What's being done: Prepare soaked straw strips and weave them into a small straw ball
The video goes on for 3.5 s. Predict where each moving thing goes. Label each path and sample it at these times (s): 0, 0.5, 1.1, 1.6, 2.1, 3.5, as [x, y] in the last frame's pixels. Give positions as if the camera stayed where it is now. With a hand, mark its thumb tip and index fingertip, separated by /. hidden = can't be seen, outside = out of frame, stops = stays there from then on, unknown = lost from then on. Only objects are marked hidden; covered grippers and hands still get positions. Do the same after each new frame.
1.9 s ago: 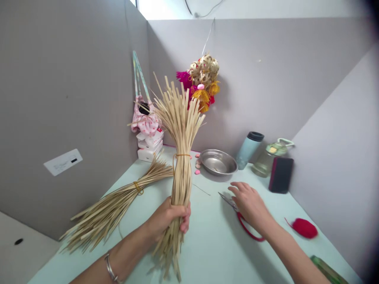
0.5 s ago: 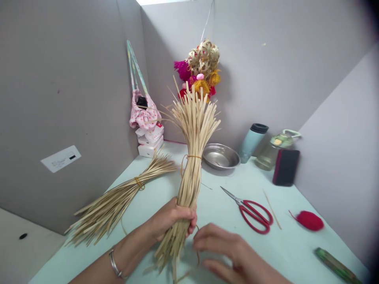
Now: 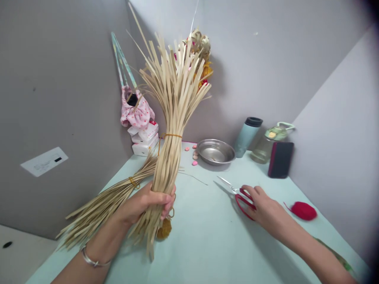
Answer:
thick tied bundle of straw strips: [171, 148] [176, 136] [172, 130] [179, 124] [187, 130] [196, 140]
red-handled scissors: [240, 197] [209, 247] [196, 226] [195, 219] [212, 215] [212, 215]
length of yellow yarn: [172, 211] [177, 204] [177, 195] [185, 191] [187, 197] [169, 173]
left hand: [173, 198]/[171, 197] [179, 188]/[176, 187] [176, 184]/[175, 184] [183, 183]/[181, 181] [188, 184]/[186, 183] [180, 189]/[176, 187]
right hand: [248, 205]/[239, 193] [225, 266]/[199, 234] [200, 239]/[191, 224] [195, 219]/[191, 209] [196, 190]/[190, 184] [164, 152]/[166, 154]

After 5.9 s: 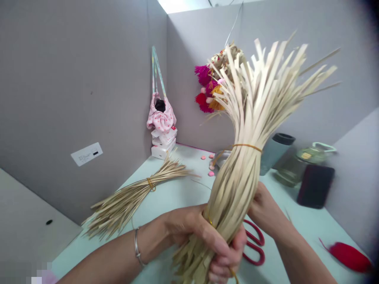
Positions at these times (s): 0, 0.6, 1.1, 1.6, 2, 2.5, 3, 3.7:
thick tied bundle of straw strips: [243, 164] [218, 146] [247, 183] [283, 228] [288, 232] [235, 164] [227, 165] [231, 173]
length of yellow yarn: [208, 221] [202, 190] [211, 202] [218, 212] [219, 213] [205, 196] [209, 195] [209, 206]
left hand: [225, 264]/[239, 247] [214, 204]/[208, 205] unknown
right hand: [222, 191]/[223, 198] [230, 218]/[232, 232] [207, 214]/[201, 224] [221, 191]/[228, 202] [224, 183]/[229, 194] [236, 203]/[235, 217] [232, 204]/[224, 202] [223, 215]/[218, 215]

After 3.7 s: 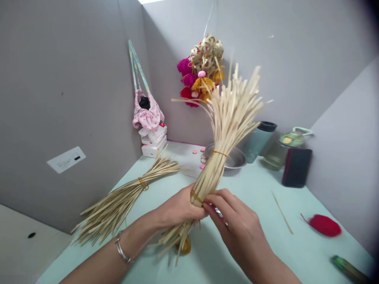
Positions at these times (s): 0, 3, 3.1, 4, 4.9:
thick tied bundle of straw strips: [216, 163] [247, 225] [247, 225] [249, 223] [246, 221]
length of yellow yarn: [197, 197] [242, 239] [243, 240] hidden hidden
left hand: [209, 214]/[210, 202] [231, 228]/[230, 232] [233, 230]/[235, 235] [257, 241]/[257, 243] [234, 232]/[250, 235]

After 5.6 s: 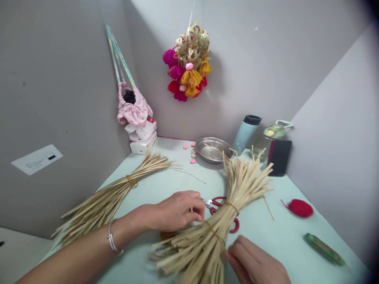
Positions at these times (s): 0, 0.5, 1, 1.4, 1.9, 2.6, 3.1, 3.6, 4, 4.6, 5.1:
thick tied bundle of straw strips: [226, 215] [225, 221] [222, 220] [225, 221] [224, 222] [222, 222] [218, 220] [215, 225] [214, 222] [215, 222] [217, 222]
length of yellow yarn: [216, 234] [215, 234] [214, 234] [218, 238] [217, 239] hidden hidden [205, 243] [204, 245] [204, 246] [203, 247]
left hand: [201, 218]/[200, 225] [222, 212]/[207, 224] [214, 200]/[202, 213] [229, 209]/[210, 218] [229, 223]/[205, 224] [221, 231]/[222, 244] [211, 221]/[207, 237] [213, 217]/[204, 231] [224, 215]/[212, 232] [208, 262]/[205, 263] [209, 234]/[218, 235]

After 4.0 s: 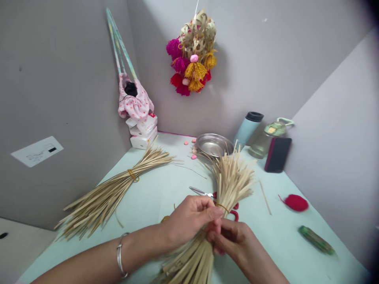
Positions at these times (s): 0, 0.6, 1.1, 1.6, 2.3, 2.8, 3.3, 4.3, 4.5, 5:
thick tied bundle of straw strips: [217, 215] [217, 215] [219, 215] [219, 215] [219, 216] [228, 219] [217, 200] [148, 185] [149, 217] [149, 219]
length of yellow yarn: [207, 236] [206, 237] [205, 238] [205, 237] [210, 239] [220, 247] [204, 226] [116, 212] [117, 245] [122, 244]
left hand: [228, 208]/[216, 224] [211, 251]/[208, 252] [210, 226]/[220, 227] [217, 229]/[216, 229] [203, 220]/[208, 218] [225, 252]/[218, 219] [219, 180]/[199, 174] [198, 167]/[198, 167] [201, 194]/[199, 192] [198, 196]/[198, 184]
right hand: [204, 230]/[212, 242] [210, 238]/[214, 240] [221, 235]/[212, 235] [223, 232]/[213, 227] [228, 238]/[217, 237] [234, 218]/[222, 225] [220, 175]/[215, 178] [193, 169]/[184, 156] [211, 158]/[199, 147] [189, 157]/[189, 154]

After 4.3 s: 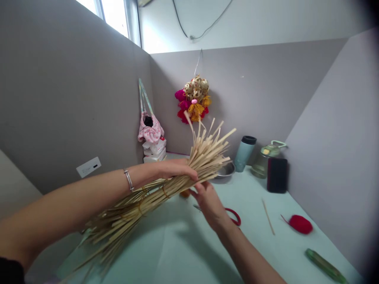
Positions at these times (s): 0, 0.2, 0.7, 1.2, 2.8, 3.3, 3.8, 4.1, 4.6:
thick tied bundle of straw strips: [161, 192] [162, 216] [160, 222] [154, 212] [156, 206] [160, 208] [155, 203] [152, 202] [148, 201]
red-handled scissors: [228, 215] [228, 215] [228, 215] [228, 215] [228, 215] [228, 215] [218, 218] [218, 218] [220, 212]
mustard-yellow yarn ball: [185, 192] hidden hidden hidden [196, 189] stops
length of yellow yarn: [140, 209] [140, 232] [140, 239] [134, 228] [138, 223] [144, 224] [140, 221] [136, 220] [133, 219]
length of yellow yarn: hidden hidden hidden hidden hidden [193, 189] [188, 183] [186, 181] [183, 180]
left hand: [197, 181]/[198, 181] [199, 201]/[198, 200] [198, 203]/[198, 196] [192, 194]/[192, 192] [188, 185]/[189, 188] [193, 187]/[192, 186] [184, 179]/[182, 182] [181, 179]/[179, 181] [178, 177]/[177, 179]
right hand: [192, 180]/[187, 172] [204, 173]/[198, 166] [191, 174]/[191, 171] [184, 164]/[182, 167] [199, 185]/[199, 188] [194, 184]/[194, 190] [233, 229]/[219, 218] [234, 227]/[216, 215] [222, 220]/[212, 201]

